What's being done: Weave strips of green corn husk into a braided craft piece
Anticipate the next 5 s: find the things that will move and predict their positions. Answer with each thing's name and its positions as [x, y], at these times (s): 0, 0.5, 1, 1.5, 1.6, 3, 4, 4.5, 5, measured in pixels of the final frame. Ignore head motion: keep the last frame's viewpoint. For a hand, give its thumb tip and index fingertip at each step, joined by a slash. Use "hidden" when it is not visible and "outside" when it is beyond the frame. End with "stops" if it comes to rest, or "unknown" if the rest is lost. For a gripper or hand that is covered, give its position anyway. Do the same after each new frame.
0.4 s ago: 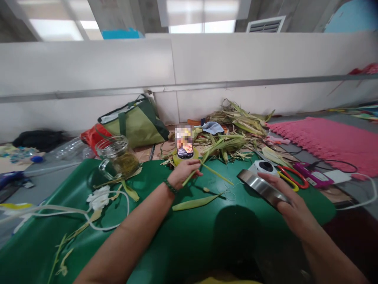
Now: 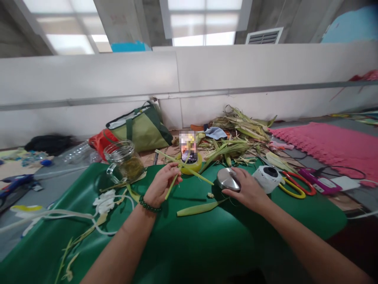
crossed green corn husk strips: [181, 165] [191, 168] [194, 172] [197, 178] [196, 178] [189, 173] [184, 172] [186, 173] [190, 173]
left hand: [181, 169]/[177, 164] [194, 175]/[188, 169] [197, 173]/[195, 171] [205, 181]/[204, 187] [205, 182]/[203, 187] [195, 172]/[195, 171] [192, 171]/[192, 173] [192, 172]/[192, 176] [194, 172]/[194, 175]
right hand: [224, 188]/[229, 169] [210, 168]/[208, 175] [195, 178]/[196, 181] [199, 169]/[203, 175] [201, 167]/[204, 173] [184, 187]/[190, 199] [187, 187]/[194, 193] [194, 182]/[198, 188] [192, 192]/[183, 191]

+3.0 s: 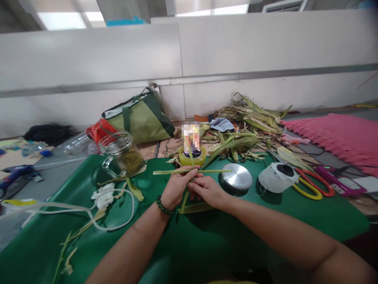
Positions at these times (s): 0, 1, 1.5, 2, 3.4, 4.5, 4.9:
crossed green corn husk strips: [193, 171] [187, 170] [188, 170] [192, 172] [195, 172] [188, 168] [195, 183]
left hand: [199, 169]/[199, 167] [196, 167]/[195, 169] [195, 168]/[195, 172] [198, 168]/[197, 172] [202, 177]/[199, 172] [194, 168]/[195, 166] [204, 183]/[204, 189]
right hand: [186, 185]/[192, 197] [189, 185]/[198, 192] [198, 179]/[202, 185] [195, 191]/[185, 189] [195, 177]/[198, 178] [193, 207]/[185, 207] [196, 184]/[195, 184]

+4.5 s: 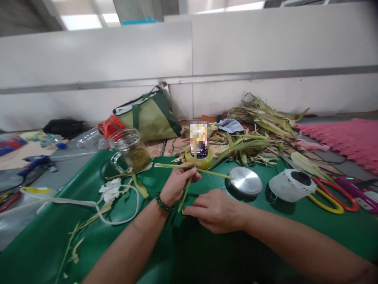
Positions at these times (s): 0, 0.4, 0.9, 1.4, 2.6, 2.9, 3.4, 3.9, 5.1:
crossed green corn husk strips: [194, 168] [200, 185] [190, 172] [194, 171] [199, 175] [202, 179] [203, 177] [198, 174] [196, 176]
left hand: [200, 168]/[201, 166] [210, 185]/[209, 191] [201, 168]/[198, 171] [204, 174]/[202, 170] [207, 178]/[208, 176] [211, 182]/[211, 181] [210, 180]/[210, 184] [204, 175]/[204, 176] [204, 175]/[198, 177]
right hand: [198, 208]/[189, 208] [201, 185]/[200, 185] [203, 180]/[202, 180] [204, 179]/[206, 180] [196, 195]/[194, 197] [197, 185]/[195, 187] [205, 169]/[215, 177] [203, 182]/[203, 185] [211, 179]/[209, 181]

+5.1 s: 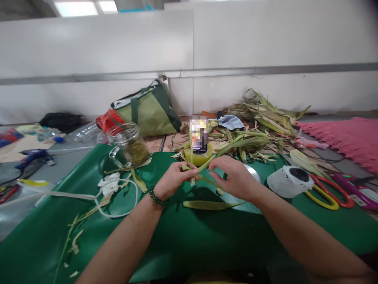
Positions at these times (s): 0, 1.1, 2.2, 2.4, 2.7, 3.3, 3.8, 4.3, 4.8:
crossed green corn husk strips: [196, 171] [200, 172] [199, 173] [204, 174] [201, 170] [200, 171] [202, 172] [203, 178] [204, 180]
left hand: [203, 171]/[198, 172] [210, 179]/[206, 181] [210, 183]/[207, 184] [212, 184]/[211, 185] [208, 179]/[205, 181] [208, 182]/[206, 183] [207, 183]/[205, 184] [207, 189]/[204, 189] [208, 192]/[206, 191]
right hand: [210, 174]/[209, 176] [207, 170]/[203, 175] [202, 180]/[204, 176] [202, 171]/[208, 175] [207, 169]/[210, 165] [207, 172]/[203, 171] [210, 173]/[206, 177] [212, 177]/[207, 181] [214, 178]/[208, 184]

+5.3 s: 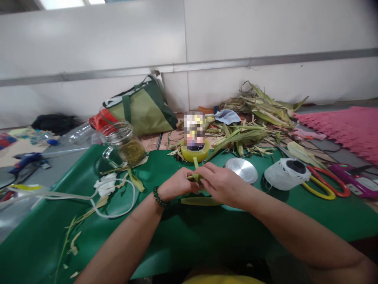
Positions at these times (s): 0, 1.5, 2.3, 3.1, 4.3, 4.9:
crossed green corn husk strips: [196, 176] [200, 166] [203, 170] [215, 163] [200, 182] [194, 166]
left hand: [199, 189]/[199, 189] [208, 184]/[205, 184] [213, 181]/[209, 179] [204, 181]/[198, 174] [210, 184]/[204, 193] [204, 169]/[196, 171]
right hand: [203, 180]/[196, 176] [194, 188]/[188, 187] [205, 158]/[207, 164] [221, 145]/[222, 149] [207, 159]/[205, 153] [195, 178]/[208, 187]

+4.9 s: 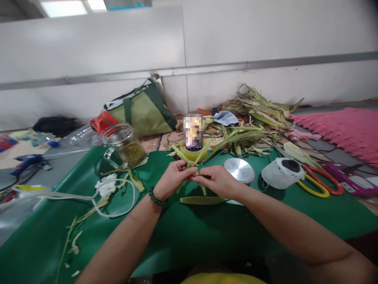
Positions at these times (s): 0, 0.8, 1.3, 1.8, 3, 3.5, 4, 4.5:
crossed green corn husk strips: [193, 166] [190, 161] [186, 162] [189, 164] [199, 169] [197, 173] [193, 169] [197, 170]
left hand: [202, 168]/[195, 171] [198, 160]/[198, 160] [192, 158]/[191, 159] [197, 161]/[192, 162] [201, 167]/[202, 170] [204, 173]/[203, 179] [200, 166]/[195, 165] [202, 172]/[201, 172]
right hand: [193, 178]/[206, 187] [186, 178]/[192, 183] [187, 183]/[193, 184] [199, 167]/[203, 178] [202, 160]/[213, 170] [200, 161]/[209, 173] [195, 175]/[206, 186] [210, 165]/[205, 158]

